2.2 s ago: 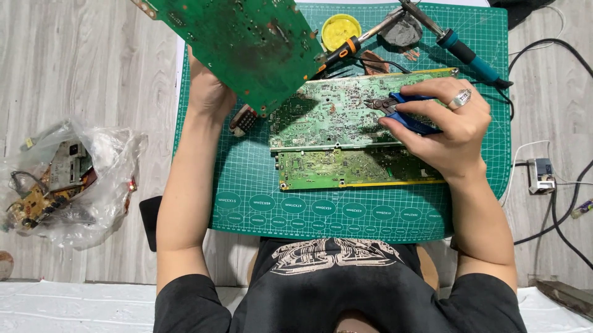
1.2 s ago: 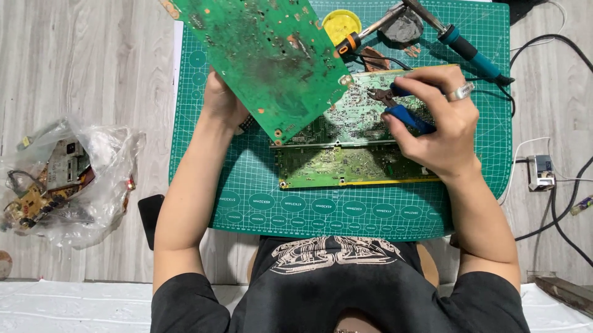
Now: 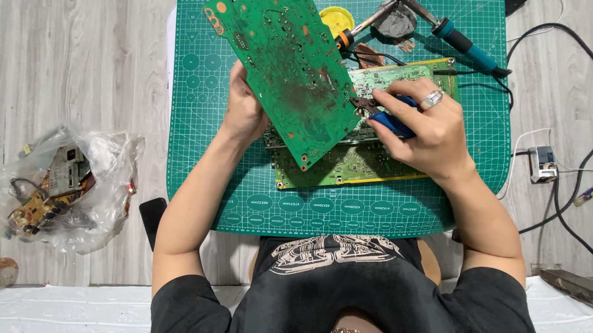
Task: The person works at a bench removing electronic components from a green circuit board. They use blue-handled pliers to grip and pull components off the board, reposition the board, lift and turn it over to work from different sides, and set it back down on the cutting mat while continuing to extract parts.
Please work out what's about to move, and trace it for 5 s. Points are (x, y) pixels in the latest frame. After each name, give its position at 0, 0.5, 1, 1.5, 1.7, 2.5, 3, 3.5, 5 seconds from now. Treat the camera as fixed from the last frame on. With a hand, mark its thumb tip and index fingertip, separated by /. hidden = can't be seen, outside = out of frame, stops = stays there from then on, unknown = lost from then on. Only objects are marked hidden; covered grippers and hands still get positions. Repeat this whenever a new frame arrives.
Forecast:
blue-handled pliers: (385, 113) (384, 112) (387, 103) (398, 93) (394, 96) (399, 101) (396, 100) (395, 99) (406, 99)
right hand: (374, 117)/(375, 93) (372, 116)/(374, 92) (378, 108)/(382, 77) (388, 96)/(396, 64) (382, 98)/(389, 69) (385, 104)/(393, 74) (381, 100)/(387, 70) (382, 98)/(388, 70) (382, 102)/(388, 80)

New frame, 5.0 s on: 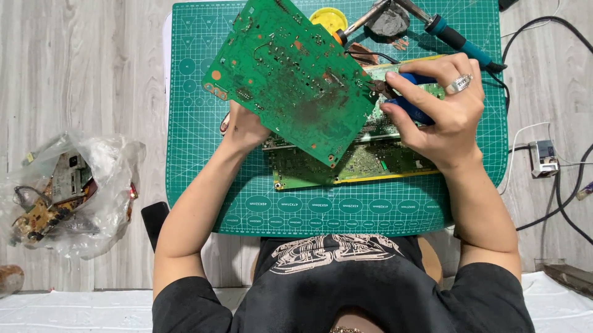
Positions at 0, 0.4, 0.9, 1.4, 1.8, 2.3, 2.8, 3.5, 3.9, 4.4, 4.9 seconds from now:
blue-handled pliers: (404, 97) (391, 98) (388, 99) (402, 96) (393, 98) (392, 105) (398, 101) (392, 106) (401, 100) (386, 97) (386, 95)
right hand: (380, 100)/(385, 78) (376, 93)/(379, 78) (383, 97)/(377, 86) (383, 100)/(385, 75) (374, 101)/(379, 79) (375, 107)/(376, 89) (383, 99)/(382, 80) (378, 109)/(381, 88) (380, 104)/(386, 79) (372, 94)/(377, 79) (387, 98)/(378, 88)

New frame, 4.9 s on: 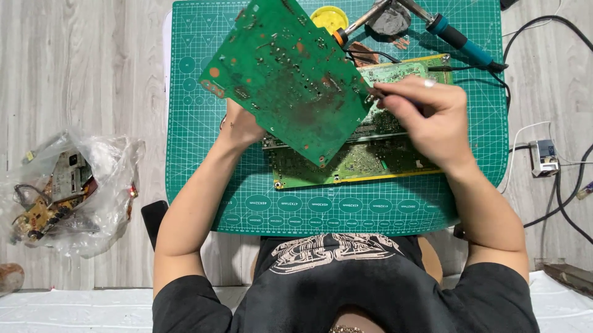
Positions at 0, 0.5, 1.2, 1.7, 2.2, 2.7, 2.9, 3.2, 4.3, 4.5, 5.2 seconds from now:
blue-handled pliers: (385, 95) (389, 97) (392, 97) (386, 99) (391, 105) (387, 99) (388, 98) (380, 98) (391, 97) (404, 97) (494, 51)
right hand: (386, 99)/(377, 88) (373, 102)/(378, 81) (376, 102)/(382, 79) (372, 100)/(377, 84) (375, 107)/(371, 93) (369, 102)/(371, 83) (371, 101)/(372, 83) (367, 97)/(370, 83) (377, 100)/(374, 84) (385, 99)/(393, 75) (468, 51)/(482, 34)

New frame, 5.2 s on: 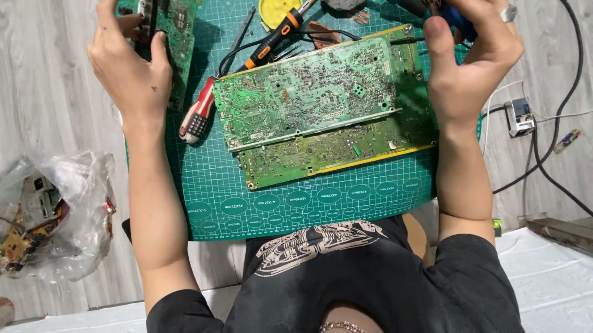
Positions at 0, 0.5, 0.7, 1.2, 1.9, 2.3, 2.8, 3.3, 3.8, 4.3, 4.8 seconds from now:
dark green circuit board with scorch mark: (171, 42) (154, 49) (154, 49) (154, 49) (154, 49) (154, 49) (154, 49) (154, 49) (154, 49) (154, 49) hidden
blue-handled pliers: (452, 17) (446, 18) (440, 21) (440, 24) (454, 20) outside (462, 20) (433, 30) (433, 32) (438, 21) (477, 4)
pale green circuit board: (308, 93) (308, 93) (308, 93) (308, 93) (325, 88) (153, 28) (162, 42) (151, 57) stops
large yellow-edged green circuit board: (338, 143) (338, 143) (338, 143) (338, 143) (338, 143) (338, 143) (338, 143) (338, 143) (333, 114) (329, 118) (316, 74)
left hand: (157, 37)/outside (182, 32)/(177, 28) (218, 48)/(219, 44) (215, 45)/(219, 29) (288, 139)/(271, 36) (195, 47)/outside (193, 54)/(118, 5) (219, 80)/(202, 48) (219, 84)/(192, 39) (212, 82)/(217, 64) (189, 48)/(180, 20)
right hand: (425, 20)/outside (416, 24)/outside (412, 26)/(427, 3) (413, 31)/(428, 5) (438, 19)/outside (481, 12)/outside (439, 17)/outside (430, 39)/(439, 20) (420, 39)/(422, 27) (422, 34)/(426, 26) (446, 9)/outside

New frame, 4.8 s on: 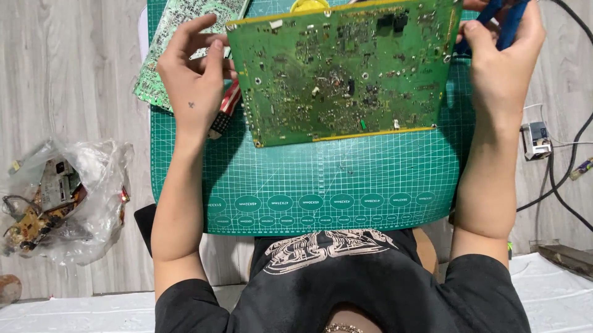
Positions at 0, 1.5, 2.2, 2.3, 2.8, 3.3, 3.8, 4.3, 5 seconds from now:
blue-handled pliers: (502, 19) (547, 34) (548, 41) (544, 34) (548, 36) (555, 85) (552, 73) (545, 63) (545, 60)
large yellow-edged green circuit board: (341, 76) (347, 46) (349, 52) (348, 51) (348, 51) (371, 61) (367, 43) (365, 38) (364, 37)
left hand: (221, 44)/(216, 17) (214, 43)/(170, 20) (213, 53)/(188, 38) (213, 51)/(187, 33) (211, 55)/(192, 42) (202, 76)/(205, 86) (205, 58)/(206, 53) (209, 60)/(211, 50) (208, 63)/(212, 52)
right hand: (470, 23)/outside (506, 23)/(567, 18) (507, 32)/(558, 23) (500, 31)/(563, 18) (501, 33)/(559, 22) (521, 44)/(547, 57) (508, 48)/(552, 54) (500, 35)/(541, 38) (502, 32)/(547, 33)

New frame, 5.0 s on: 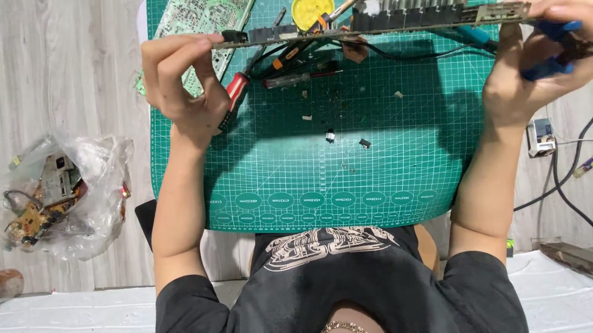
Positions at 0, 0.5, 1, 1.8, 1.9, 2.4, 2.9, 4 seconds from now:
blue-handled pliers: (558, 52) (563, 35) (538, 21) (525, 18) (531, 19) (575, 38) (578, 70) (535, 20)
large yellow-edged green circuit board: (366, 30) (342, 49) (342, 45) (346, 48) (349, 49) (363, 37) (395, 46) (359, 44)
left hand: (205, 58)/(207, 47) (189, 33)/(158, 26) (211, 27)/outside (226, 46)/outside (227, 45)/outside (223, 40)/(168, 4) (255, 91)/(249, 97) (265, 111)/(264, 117)
right hand: (513, 22)/(561, 23) (513, 20)/(575, 13) (489, 5)/outside (478, 15)/outside (482, 11)/outside (537, 18)/(578, 16) (583, 35)/(574, 34) (511, 8)/outside

